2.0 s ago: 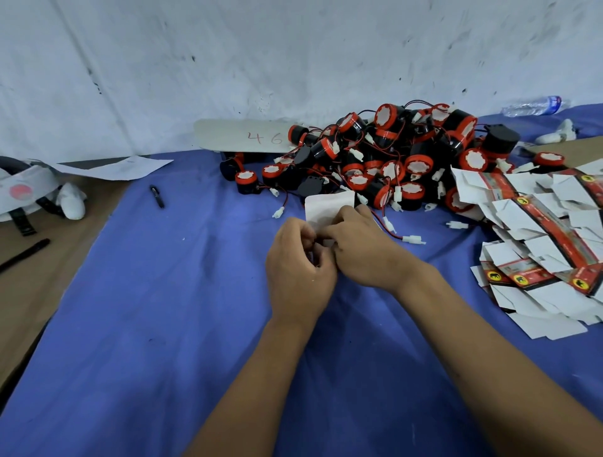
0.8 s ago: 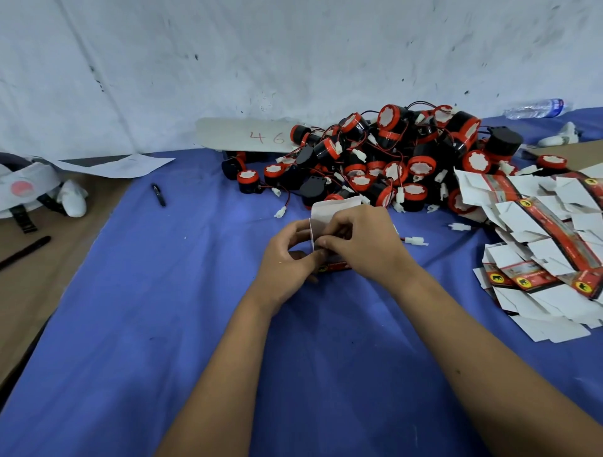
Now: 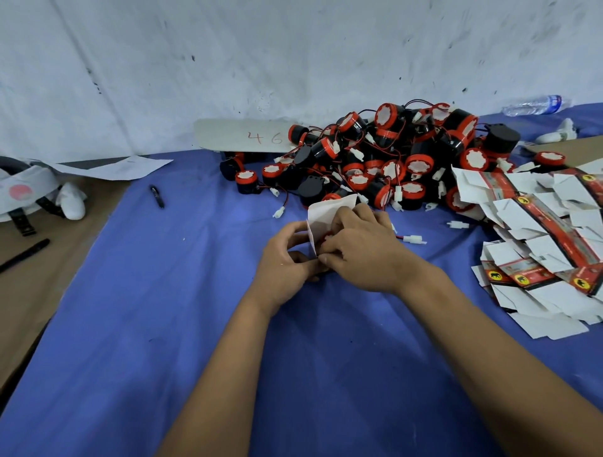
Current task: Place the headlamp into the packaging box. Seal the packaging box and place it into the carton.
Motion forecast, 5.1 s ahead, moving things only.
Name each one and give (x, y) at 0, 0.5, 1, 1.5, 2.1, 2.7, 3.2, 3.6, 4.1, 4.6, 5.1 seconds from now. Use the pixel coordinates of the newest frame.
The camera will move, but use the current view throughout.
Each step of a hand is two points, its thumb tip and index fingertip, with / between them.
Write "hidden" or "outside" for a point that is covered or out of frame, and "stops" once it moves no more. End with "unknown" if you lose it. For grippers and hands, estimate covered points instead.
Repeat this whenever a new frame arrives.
red and white packaging box: (322, 232) (338, 244) (337, 249) (334, 254) (334, 254) (336, 251) (338, 249) (332, 246) (330, 233) (341, 241) (342, 240)
left hand: (328, 260)/(320, 224) (322, 264)/(315, 246) (325, 249)/(325, 235) (324, 258)/(319, 245) (316, 252)/(320, 242) (320, 252)/(324, 243) (324, 246)/(332, 243) (321, 247)/(321, 223) (343, 253)/(318, 212) (349, 257)/(335, 209) (358, 257)/(332, 202)
right hand: (318, 249)/(318, 259) (349, 228)/(347, 234) (352, 243)/(340, 211) (340, 239)/(335, 231) (345, 247)/(336, 236) (355, 246)/(348, 242) (354, 247)/(356, 245) (341, 244)/(338, 234) (339, 232)/(336, 208) (344, 224)/(330, 211) (344, 219)/(329, 203)

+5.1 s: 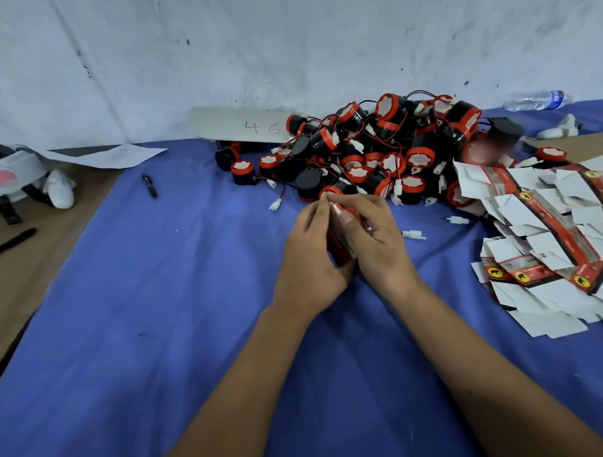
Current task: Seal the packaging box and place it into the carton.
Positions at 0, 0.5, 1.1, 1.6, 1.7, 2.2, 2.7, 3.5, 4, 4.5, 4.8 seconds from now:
red and white packaging box: (340, 234) (335, 227) (324, 233) (317, 234) (320, 234) (323, 227) (326, 228) (325, 238) (333, 246) (411, 250) outside
left hand: (356, 251)/(331, 194) (352, 246)/(330, 198) (336, 247)/(316, 202) (331, 236)/(310, 204) (335, 237)/(312, 203) (335, 246)/(325, 205) (343, 246)/(328, 227) (343, 246)/(329, 221) (328, 257)/(332, 235) (425, 255)/(434, 237) unknown
right hand: (343, 211)/(328, 195) (345, 220)/(346, 213) (337, 242)/(325, 217) (337, 232)/(323, 216) (342, 231)/(327, 215) (342, 234)/(338, 222) (346, 226)/(341, 222) (332, 236)/(328, 225) (347, 256)/(346, 249) (437, 262)/(458, 262) unknown

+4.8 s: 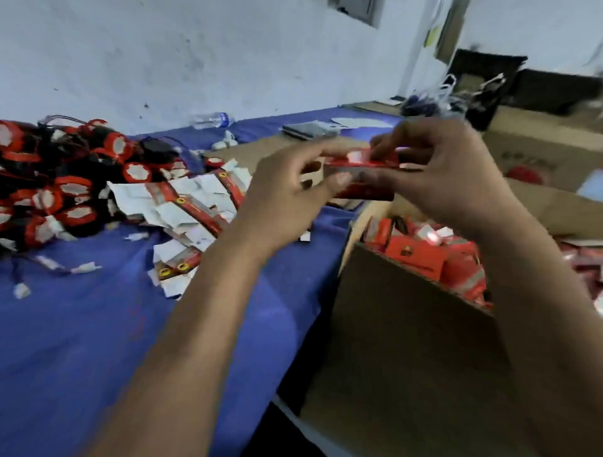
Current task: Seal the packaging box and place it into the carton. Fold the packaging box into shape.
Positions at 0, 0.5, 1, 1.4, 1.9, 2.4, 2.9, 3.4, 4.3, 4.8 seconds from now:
red and white packaging box: (361, 175) (423, 236) (423, 236) (423, 236) hidden hidden hidden hidden hidden hidden
red and white packaging box: (229, 187) (229, 187) (229, 187) (229, 187) (201, 179) outside outside outside outside outside
left hand: (344, 177)/(354, 151) (415, 223)/(414, 215) (254, 231)/(251, 219) (209, 230)/(202, 218) (154, 221)/(146, 217) outside outside outside outside outside
right hand: (356, 174)/(375, 163) (472, 213)/(471, 206) (291, 199)/(286, 196) (214, 204)/(262, 172) (178, 198)/(208, 161) outside outside outside outside outside

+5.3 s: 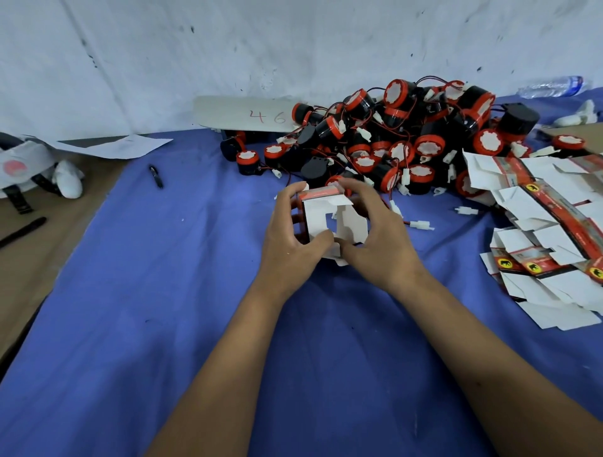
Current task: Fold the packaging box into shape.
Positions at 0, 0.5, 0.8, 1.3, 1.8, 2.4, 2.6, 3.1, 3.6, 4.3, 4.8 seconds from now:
red and white packaging box: (330, 220) (335, 216) (357, 213) (364, 221) (338, 217) (351, 218) (355, 219) (358, 232) (345, 233) (342, 218) (347, 215)
left hand: (330, 232)/(310, 185) (322, 221)/(325, 174) (349, 218)/(353, 178) (364, 229)/(365, 188) (344, 224)/(345, 206) (348, 219)/(345, 184) (352, 222)/(348, 188) (341, 223)/(354, 199) (305, 223)/(336, 205) (343, 221)/(347, 197) (358, 239)/(333, 172)
right hand: (334, 240)/(341, 183) (340, 212)/(342, 177) (366, 193)/(362, 178) (402, 176)/(367, 193) (362, 180)/(336, 174) (371, 187)/(343, 183) (380, 183)/(344, 184) (363, 203)/(336, 208) (353, 205)/(327, 212) (358, 196)/(335, 185) (349, 201)/(351, 184)

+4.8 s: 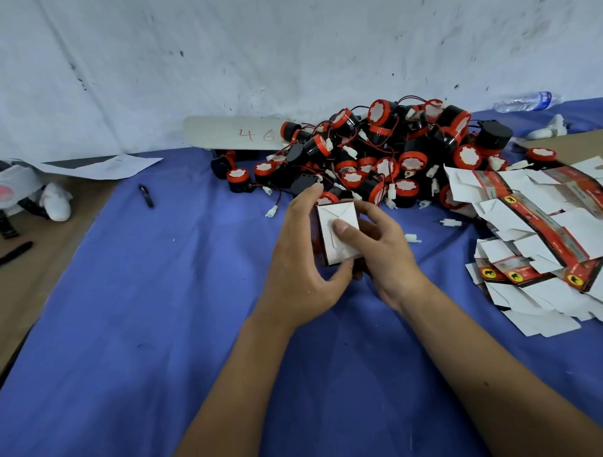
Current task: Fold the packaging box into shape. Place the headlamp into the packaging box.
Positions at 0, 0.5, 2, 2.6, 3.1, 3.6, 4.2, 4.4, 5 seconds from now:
red and white packaging box: (336, 233) (329, 234) (311, 235) (294, 233) (308, 263) (308, 250) (305, 237) (310, 237) (305, 231)
red and black headlamp: (330, 197) (330, 197) (330, 197) (332, 206) (306, 227) (313, 226) (315, 234) (315, 231) (312, 224)
left hand: (348, 256)/(322, 192) (333, 258)/(321, 202) (289, 242)/(284, 222) (276, 243)/(263, 226) (301, 244)/(287, 223) (290, 222)/(285, 224) (303, 227)/(290, 221) (302, 229)/(285, 224) (311, 231)/(292, 222)
right hand: (338, 220)/(339, 202) (334, 229)/(333, 216) (347, 238)/(326, 234) (340, 218)/(325, 193) (296, 255)/(293, 203) (311, 246)/(311, 208) (326, 239)/(310, 221) (357, 230)/(369, 224) (310, 228)/(335, 231)

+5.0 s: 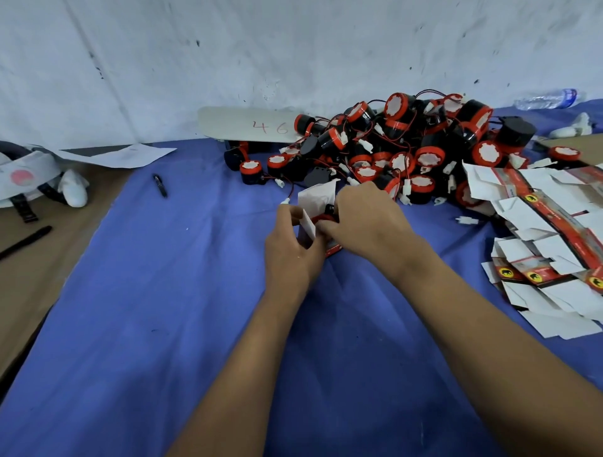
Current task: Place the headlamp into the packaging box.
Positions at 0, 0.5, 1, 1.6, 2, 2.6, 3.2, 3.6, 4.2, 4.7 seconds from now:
red and white packaging box: (318, 224) (323, 226) (322, 228) (321, 225) (321, 224) (335, 216) (349, 223) (346, 228) (334, 205) (341, 204)
red and black headlamp: (326, 217) (323, 228) hidden hidden hidden hidden (345, 226) (345, 226) hidden hidden
left hand: (325, 224)/(306, 215) (320, 227)/(307, 214) (321, 230)/(310, 215) (332, 247)/(311, 215) (335, 245)/(307, 205) (334, 249)/(342, 229) (325, 250)/(333, 242) (326, 250)/(332, 239) (334, 247)/(339, 230) (336, 238)/(335, 211)
right hand: (324, 221)/(349, 224) (346, 217)/(342, 218) (321, 221)/(338, 215) (321, 228)/(337, 231) (328, 227)/(346, 220) (351, 212)/(354, 217) (384, 194)/(370, 194) (356, 201)/(344, 200) (351, 214)/(338, 216) (353, 226)/(338, 224)

